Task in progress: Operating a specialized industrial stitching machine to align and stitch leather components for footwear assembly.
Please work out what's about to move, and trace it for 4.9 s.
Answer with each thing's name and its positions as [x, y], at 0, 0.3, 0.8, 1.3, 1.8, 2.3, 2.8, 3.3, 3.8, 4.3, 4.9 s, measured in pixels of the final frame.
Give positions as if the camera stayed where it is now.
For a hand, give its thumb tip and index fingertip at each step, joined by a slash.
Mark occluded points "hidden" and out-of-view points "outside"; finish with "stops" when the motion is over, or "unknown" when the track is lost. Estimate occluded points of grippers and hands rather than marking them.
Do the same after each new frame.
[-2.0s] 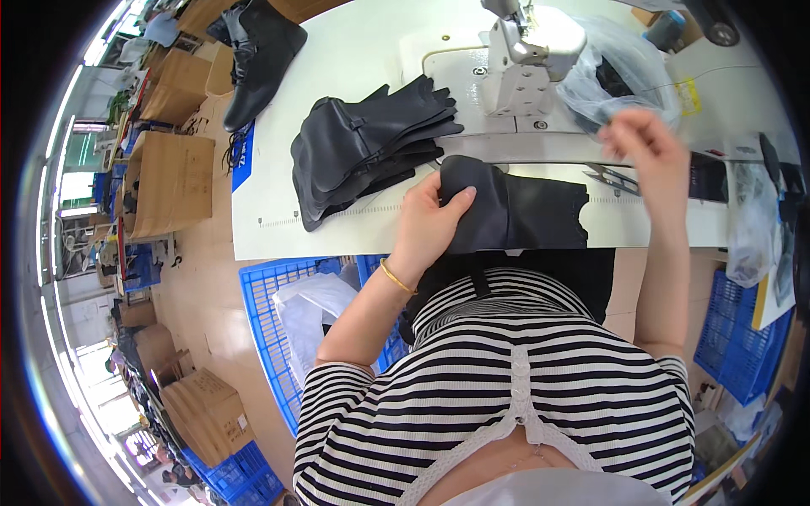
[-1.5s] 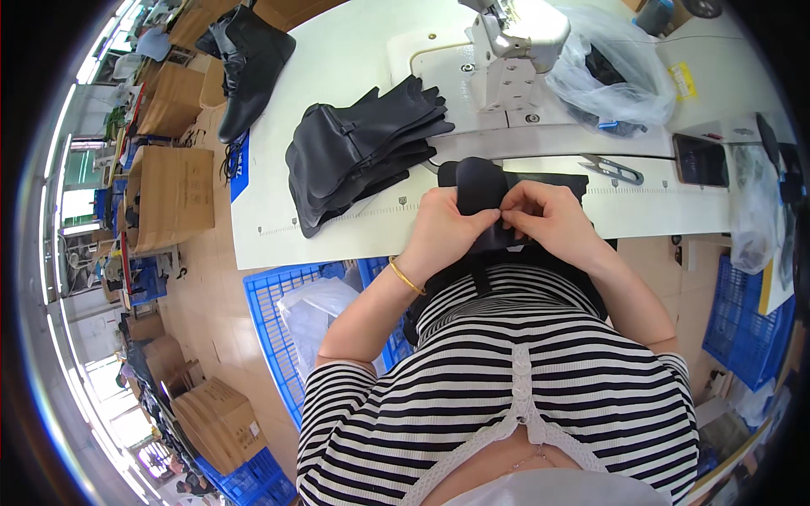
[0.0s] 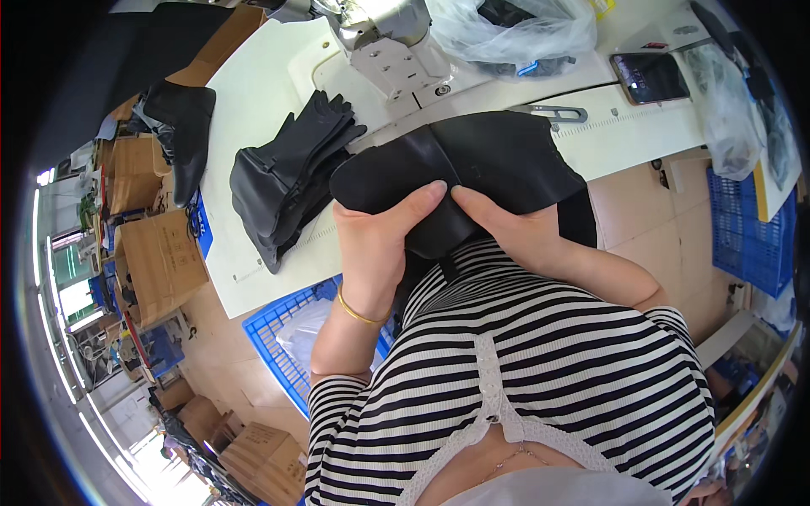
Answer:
black leather boot panel: [456, 171] [455, 172] [461, 171] [461, 171] [446, 147] [384, 69] [374, 30] [371, 29] [375, 29] [369, 21] [397, 95]
small black leather strip: [449, 187] [448, 190] [448, 182] [456, 185] hidden hidden hidden hidden hidden hidden [381, 116]
left hand: [440, 187]/[422, 159] [440, 190]/[420, 161] [383, 160]/[402, 144] [448, 185]/[428, 157] [426, 160]/[408, 133] [357, 87]/[342, 64] [333, 28]/[323, 22] [332, 29]/[323, 21] [333, 32]/[325, 23] [320, 28]/[323, 17] [374, 127]/[357, 92]
right hand: [461, 195]/[460, 170] [460, 201]/[456, 172] [463, 192]/[462, 166] [464, 193]/[465, 172] [500, 125]/[492, 129] [438, 32]/[439, 49] outside/[409, 5] outside outside/[409, 3] outside [441, 81]/[434, 58]

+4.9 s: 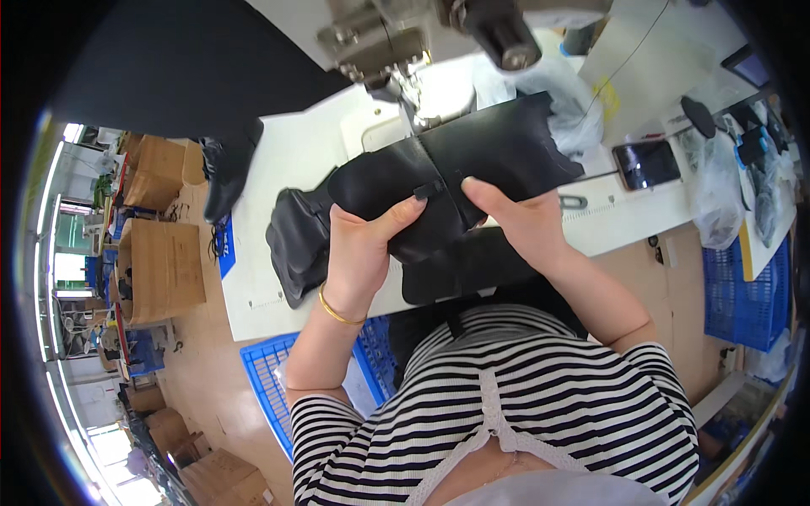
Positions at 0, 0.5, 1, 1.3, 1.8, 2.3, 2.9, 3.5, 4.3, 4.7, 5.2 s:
black leather boot panel: [445, 176] [450, 205] [446, 210] [448, 209] [448, 212] [449, 214] [446, 211] [444, 209] [433, 190] [424, 122] [422, 112]
small black leather strip: [429, 190] [447, 217] [448, 216] [448, 214] [449, 223] [448, 223] [447, 222] [447, 220] [430, 190] [418, 125] [412, 110]
left hand: [423, 197]/[413, 166] [440, 222]/[427, 198] [440, 221]/[431, 200] [432, 216]/[421, 196] [444, 228]/[430, 205] [430, 218]/[419, 200] [442, 228]/[428, 203] [441, 227]/[430, 204] [420, 196]/[412, 175] [406, 131]/[404, 120] [399, 108]/[398, 103]
right hand: [480, 171]/[477, 152] [465, 223]/[463, 199] [461, 229]/[458, 205] [463, 219]/[461, 196] [462, 228]/[458, 206] [463, 222]/[463, 207] [461, 228]/[458, 207] [459, 225]/[457, 206] [488, 174]/[477, 171] [484, 112]/[475, 122] [474, 96]/[463, 86]

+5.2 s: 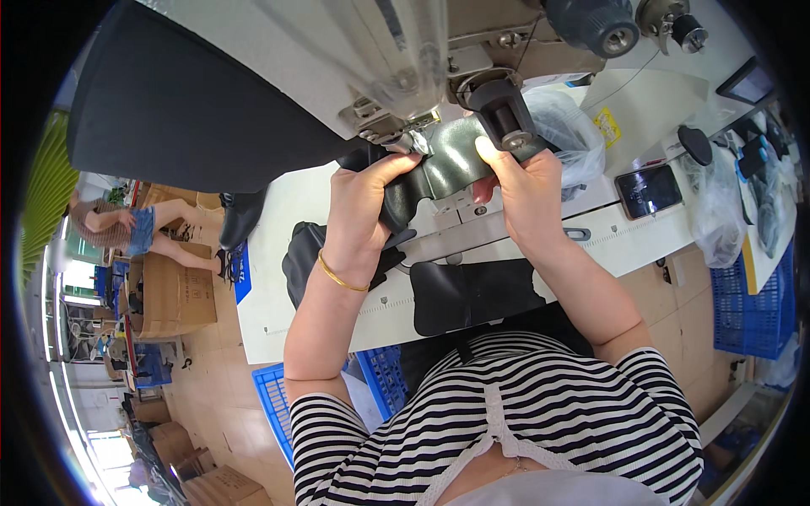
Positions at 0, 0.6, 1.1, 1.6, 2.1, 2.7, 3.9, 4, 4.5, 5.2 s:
black leather boot panel: [433, 161] [431, 160] [430, 157] [432, 158] [431, 157] [430, 153] [354, 249] [337, 252] stops
small black leather strip: [424, 158] hidden hidden hidden hidden hidden [350, 250] [333, 253] stops
left hand: [411, 156]/[411, 151] [408, 157]/[411, 149] [407, 154]/[409, 143] [405, 150]/[408, 143] [405, 155]/[408, 148] [396, 152]/[405, 145] [323, 249]/[325, 244] [304, 250]/[302, 246] [429, 288]/[402, 289] [438, 278]/[434, 268]
right hand: [480, 145]/[471, 134] [481, 141]/[473, 138] [485, 138]/[473, 149] [480, 140]/[477, 148] [485, 137]/[476, 146] [485, 135]/[471, 143] [441, 259]/[432, 258] [441, 265]/[433, 264] [550, 140]/[552, 131] [550, 126]/[552, 124]

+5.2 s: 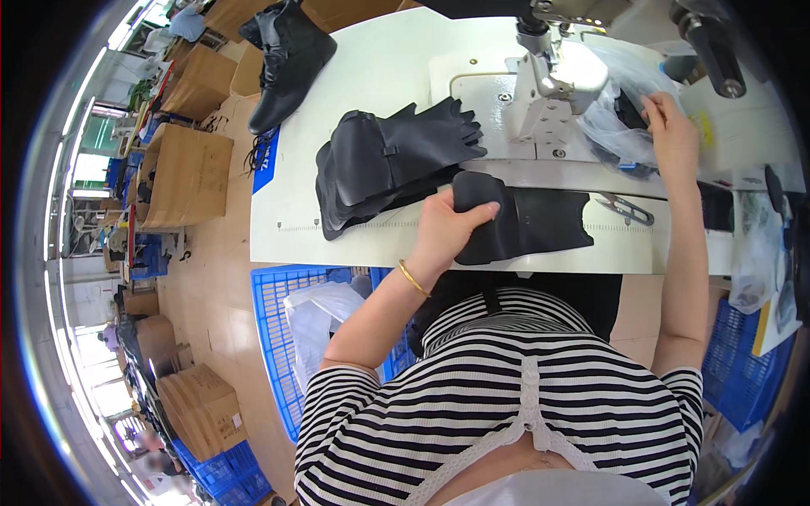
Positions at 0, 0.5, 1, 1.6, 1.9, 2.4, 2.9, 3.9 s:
black leather boot panel: [519, 220] [518, 219] [519, 217] [520, 233] [540, 217] [543, 220] [545, 221] [549, 225]
small black leather strip: [647, 111] [592, 174] [507, 224] [538, 244] [524, 229] [536, 232] [538, 235] [544, 237]
left hand: [495, 207]/[491, 197] [481, 199]/[487, 198] [500, 221]/[495, 208] [524, 240]/[520, 218] [514, 229]/[508, 207] [526, 228]/[520, 210] [534, 234]/[528, 209] [539, 234]/[535, 209]
right hand: [647, 102]/[647, 101] [606, 175]/[599, 159] [514, 224]/[513, 223] [563, 227]/[528, 211] [551, 234]/[551, 215] [543, 241]/[548, 219] [543, 241]/[549, 219] [547, 243]/[552, 226]

